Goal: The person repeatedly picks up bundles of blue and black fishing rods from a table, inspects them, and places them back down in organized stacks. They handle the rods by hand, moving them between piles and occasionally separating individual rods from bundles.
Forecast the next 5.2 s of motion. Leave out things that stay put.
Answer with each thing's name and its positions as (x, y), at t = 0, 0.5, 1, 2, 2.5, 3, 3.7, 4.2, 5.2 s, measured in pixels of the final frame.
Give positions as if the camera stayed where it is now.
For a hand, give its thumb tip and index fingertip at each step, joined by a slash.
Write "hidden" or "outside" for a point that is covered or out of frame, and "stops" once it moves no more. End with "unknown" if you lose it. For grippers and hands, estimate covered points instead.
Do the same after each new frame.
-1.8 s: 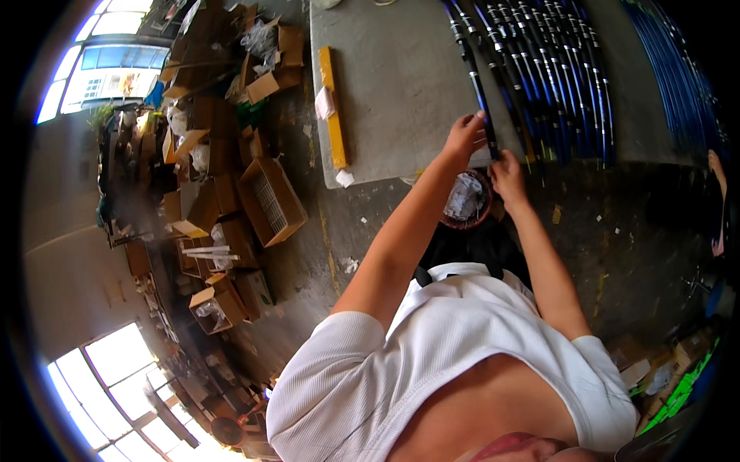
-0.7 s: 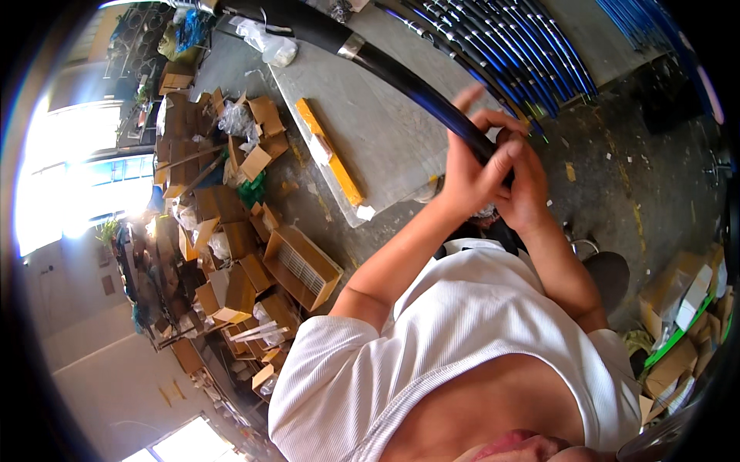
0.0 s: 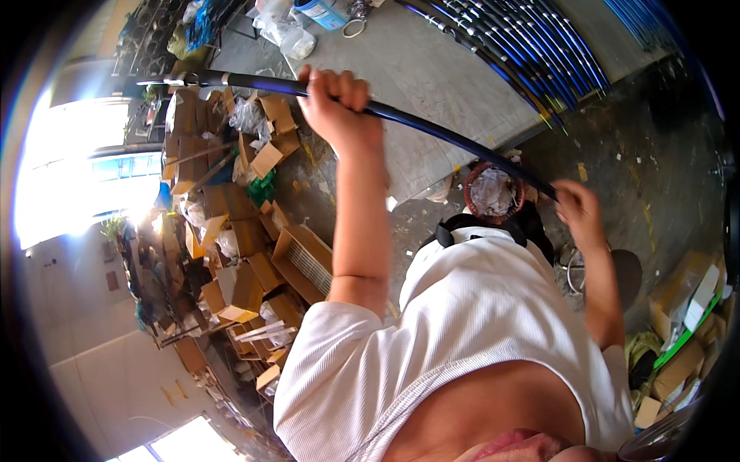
blue and black fishing rod: (364, 106) (363, 106) (372, 120) (586, 11) (566, 2) outside hidden hidden hidden
left hand: (314, 74)/(310, 69) (309, 89)/(321, 84) (308, 79)/(323, 54) (476, 122)/(481, 119) (462, 305)/(465, 305) (516, 379)/(518, 378) (478, 416)/(482, 414) (373, 356)/(375, 355) (263, 245)/(263, 244)
right hand: (559, 192)/(551, 195) (580, 218)/(587, 213) (582, 268)/(584, 290) (673, 180)/(676, 189) (630, 86)/(636, 95) (621, 67)/(627, 70) (394, 237)/(393, 234) (347, 262)/(350, 258) (251, 137)/(253, 135)

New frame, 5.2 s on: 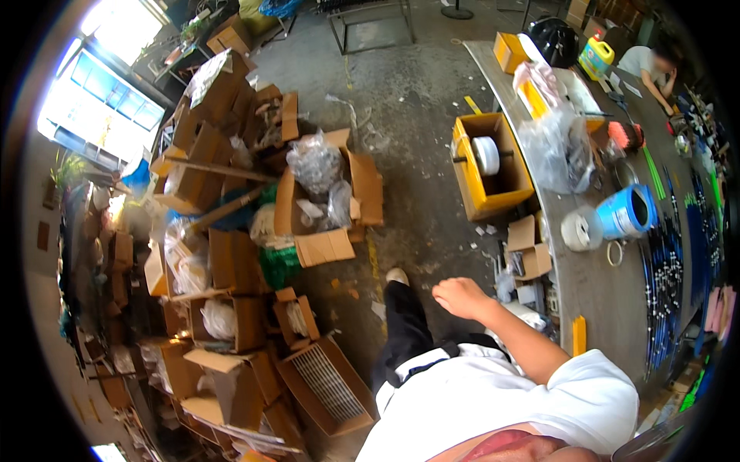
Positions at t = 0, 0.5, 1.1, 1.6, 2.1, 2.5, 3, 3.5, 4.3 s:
left hand: (364, 419)/(366, 420) (311, 237)/(310, 235) (347, 124)/(349, 124) (346, 44)/(346, 43) (395, 21)/(395, 22) (411, 20)/(409, 23) (413, 8)/(412, 10) (417, 3)/(418, 4) outside
right hand: (440, 297)/(442, 294) (466, 181)/(468, 181) (432, 101)/(433, 102) (409, 45)/(411, 47) (436, 28)/(436, 30) (453, 13)/(454, 16) outside outside outside

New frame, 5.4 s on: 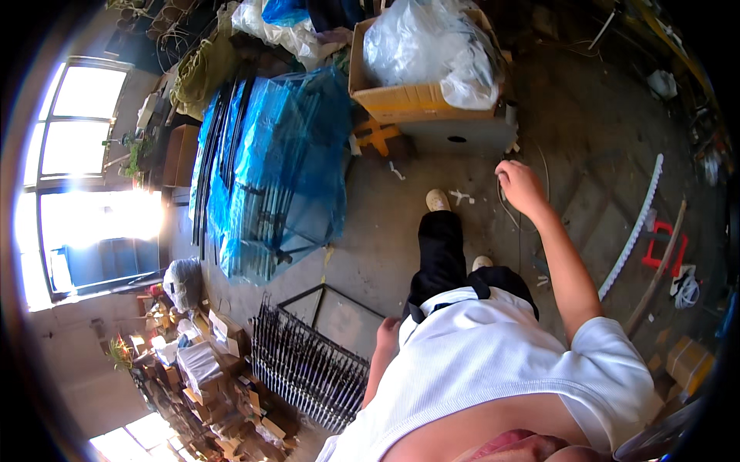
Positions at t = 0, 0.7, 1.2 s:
cardboard box of clear plastic bags: (428, 65) (415, 52) (417, 50)
left hand: (398, 323)/(397, 320) (341, 257)/(342, 254) (409, 266)/(408, 264)
right hand: (504, 175)/(503, 173) (483, 27)/(483, 27) (476, 33)/(477, 27)

